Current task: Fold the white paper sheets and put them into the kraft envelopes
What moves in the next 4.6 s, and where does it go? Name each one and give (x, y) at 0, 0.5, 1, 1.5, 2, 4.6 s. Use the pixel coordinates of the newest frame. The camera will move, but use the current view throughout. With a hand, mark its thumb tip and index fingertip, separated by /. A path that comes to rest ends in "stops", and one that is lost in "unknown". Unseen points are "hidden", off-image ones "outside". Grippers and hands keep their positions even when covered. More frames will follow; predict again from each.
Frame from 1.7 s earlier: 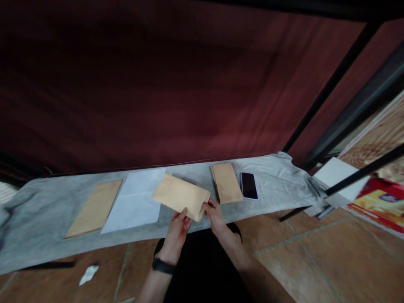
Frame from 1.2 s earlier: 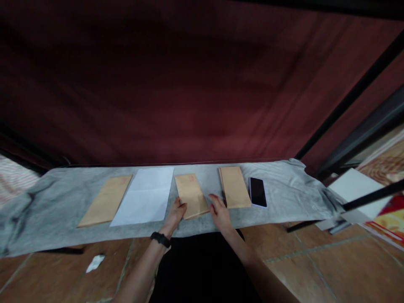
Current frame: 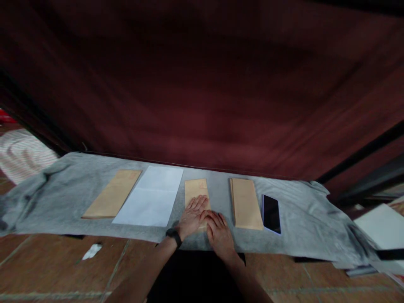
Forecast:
kraft envelope: (198, 204) (197, 203) (197, 202) (202, 206) (202, 204) (207, 204)
left hand: (206, 213)/(209, 201) (200, 234)/(204, 220) (191, 230)/(202, 221) (193, 234)/(204, 228) (194, 230)/(200, 222) (195, 224)/(195, 212)
right hand: (210, 227)/(204, 219) (212, 213)/(210, 207) (213, 214)/(211, 214) (209, 230)/(205, 228) (199, 248)/(198, 231) unknown

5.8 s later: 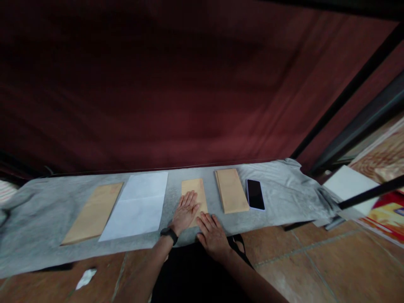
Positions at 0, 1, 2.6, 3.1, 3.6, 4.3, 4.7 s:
kraft envelope: (194, 199) (195, 202) (231, 190) stops
left hand: (198, 206)/(197, 195) (195, 238)/(199, 223) (228, 206)/(222, 197) unknown
right hand: (197, 236)/(196, 220) (194, 201)/(195, 192) (252, 201)/(248, 196) (241, 187)/(240, 188) (240, 191)/(237, 191) (245, 217)/(239, 215) (241, 218)/(235, 217)

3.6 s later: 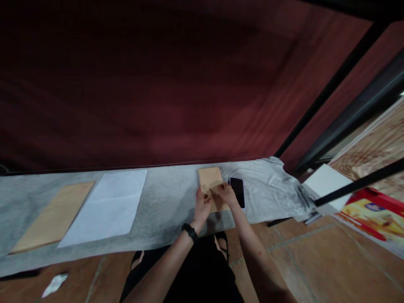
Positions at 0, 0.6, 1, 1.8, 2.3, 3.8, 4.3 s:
white paper sheet: (108, 204) (108, 204) (108, 204) (107, 207) (160, 203) (164, 205) (164, 204)
left hand: (211, 202)/(203, 188) (207, 215)/(207, 204) (206, 215)/(206, 203) (120, 231)/(124, 224) (169, 232)/(174, 224) (170, 192)/(171, 183) (151, 193)/(149, 185)
right hand: (221, 190)/(218, 190) (223, 217)/(217, 215) (218, 219)/(212, 218) (182, 231)/(174, 221) unknown

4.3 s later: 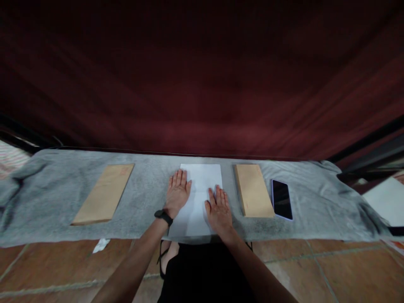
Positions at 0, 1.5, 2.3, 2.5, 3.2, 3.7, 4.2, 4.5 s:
white paper sheet: (199, 196) (200, 205) (199, 205) (196, 213) (200, 196) (202, 199) (197, 205) (197, 203)
left hand: (190, 184)/(186, 174) (199, 234)/(198, 216) (175, 240)/(187, 229) (172, 256)/(185, 245) (174, 230)/(177, 212) (183, 212)/(183, 208) (181, 214)/(178, 200) (212, 203)/(210, 191)
right hand: (208, 203)/(210, 190) (217, 223)/(220, 207) (221, 238)/(218, 221) (227, 235)/(218, 231) (263, 177)/(253, 178) (214, 203)/(211, 188) (209, 226)/(206, 212) (208, 227)/(207, 212)

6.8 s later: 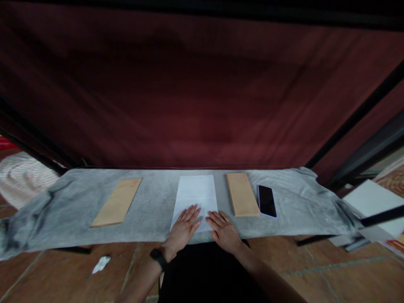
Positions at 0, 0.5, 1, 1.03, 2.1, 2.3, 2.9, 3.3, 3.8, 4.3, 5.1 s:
white paper sheet: (196, 201) (195, 201) (196, 202) (196, 202) (196, 202) (194, 208) (194, 213) (194, 213) (194, 204) (195, 198) (194, 200)
left hand: (199, 226)/(201, 211) (189, 205)/(188, 194) (190, 233)/(195, 219) (189, 233)/(195, 219) (174, 231)/(185, 220) (172, 240)/(186, 230) (168, 240)/(181, 231) (171, 233)/(178, 230) (173, 216)/(174, 218) (175, 206)/(175, 208) (176, 205)/(174, 207)
right hand: (213, 232)/(206, 219) (213, 231)/(206, 219) (213, 232)/(206, 219) (213, 232)/(206, 220) (214, 236)/(210, 218) (218, 238)/(209, 226) (221, 232)/(213, 229) (220, 226)/(213, 224) (215, 210)/(216, 216) (215, 201)/(215, 203) (196, 205)/(198, 194)

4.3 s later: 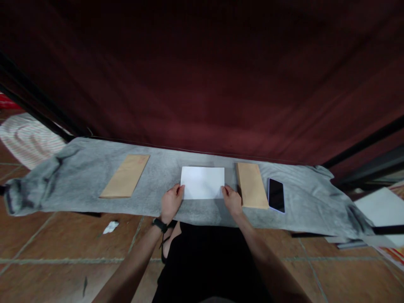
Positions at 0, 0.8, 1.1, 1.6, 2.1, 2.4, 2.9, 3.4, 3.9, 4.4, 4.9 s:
white paper sheet: (203, 183) (202, 185) (201, 185) (202, 185) (201, 185) (203, 185) (202, 185) (202, 185) (201, 186) (198, 179) (204, 195)
left hand: (183, 188)/(182, 190) (184, 187)/(181, 189) (192, 187)/(190, 182) (197, 184)/(194, 174) (197, 185)/(194, 175) (199, 186)/(198, 176) (208, 193)/(211, 182) (197, 185)/(197, 175) (186, 187)/(179, 178) (185, 182)/(184, 182) (195, 216)/(204, 211)
right hand: (223, 188)/(223, 190) (204, 189)/(206, 179) (202, 191)/(205, 181) (212, 184)/(216, 176) (204, 182)/(206, 173) (211, 183)/(215, 174) (212, 184)/(214, 174) (212, 182)/(214, 173) (211, 182)/(214, 173) (212, 188)/(212, 178) (220, 194)/(217, 185)

